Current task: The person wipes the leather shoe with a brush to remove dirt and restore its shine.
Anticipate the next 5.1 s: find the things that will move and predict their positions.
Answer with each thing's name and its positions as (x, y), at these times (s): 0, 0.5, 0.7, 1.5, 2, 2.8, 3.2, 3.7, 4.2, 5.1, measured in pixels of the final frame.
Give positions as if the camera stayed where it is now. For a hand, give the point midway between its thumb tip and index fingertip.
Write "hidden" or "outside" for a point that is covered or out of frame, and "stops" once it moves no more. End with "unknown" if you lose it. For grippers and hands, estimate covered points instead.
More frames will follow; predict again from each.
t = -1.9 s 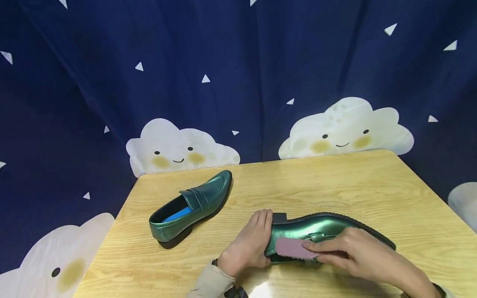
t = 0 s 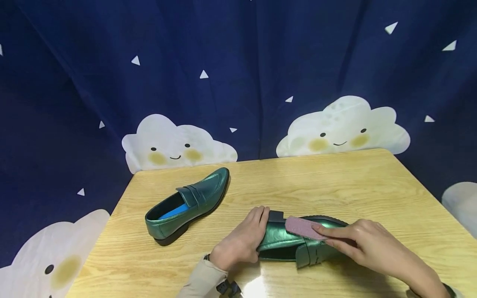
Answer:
green leather loafer: (311, 242) (310, 242) (309, 241) (310, 243) (310, 243) (311, 242) (311, 242) (310, 242) (309, 242) (300, 239)
pink shoe brush: (315, 230) (316, 229) (314, 241) (322, 245) (328, 250) (344, 232) (337, 253) (346, 242) (351, 242) (344, 232)
right hand: (322, 241) (324, 233) (322, 243) (332, 253) (341, 258) (353, 248) (351, 262) (359, 258) (364, 255) (355, 247)

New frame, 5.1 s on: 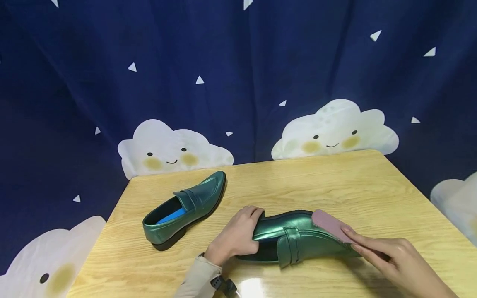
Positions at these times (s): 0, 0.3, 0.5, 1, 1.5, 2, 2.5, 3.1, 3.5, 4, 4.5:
green leather loafer: (297, 238) (291, 237) (288, 239) (286, 238) stops
pink shoe brush: (338, 229) (322, 238) (327, 221) (325, 218) (323, 218) (322, 220) (327, 221) (317, 221) (317, 221) (314, 227) (319, 230)
left hand: (262, 223) (255, 221) (252, 222) (251, 223) (251, 224) stops
right hand: (349, 243) (335, 243) (336, 232) (334, 229) (333, 228) (333, 231) (337, 232) (327, 229) (327, 229) (325, 233) (331, 237)

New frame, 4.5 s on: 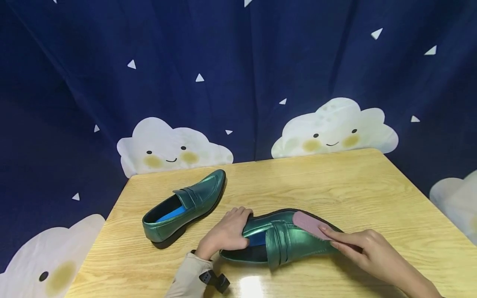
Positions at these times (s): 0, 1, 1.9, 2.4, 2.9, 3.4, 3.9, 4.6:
pink shoe brush: (319, 228) (340, 227) (342, 238) (343, 236) (332, 247) (372, 209) (376, 208) (369, 211)
right hand: (330, 236) (350, 241) (354, 248) (354, 248) (348, 253) (376, 211) (377, 213) (374, 217)

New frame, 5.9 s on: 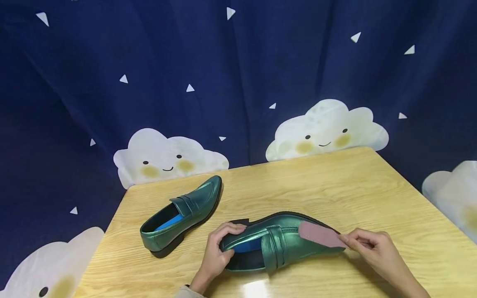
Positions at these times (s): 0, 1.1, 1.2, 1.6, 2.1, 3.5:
green leather loafer: (281, 241) (282, 241) (282, 240) (280, 237) (225, 232) (213, 226)
pink shoe brush: (326, 238) (336, 222) (343, 214) (360, 213) (367, 218) (366, 218)
left hand: (240, 241) (241, 240) (240, 238) (232, 225) (185, 237) (182, 234)
right hand: (348, 241) (356, 233) (361, 231) (376, 227) (375, 231) (375, 232)

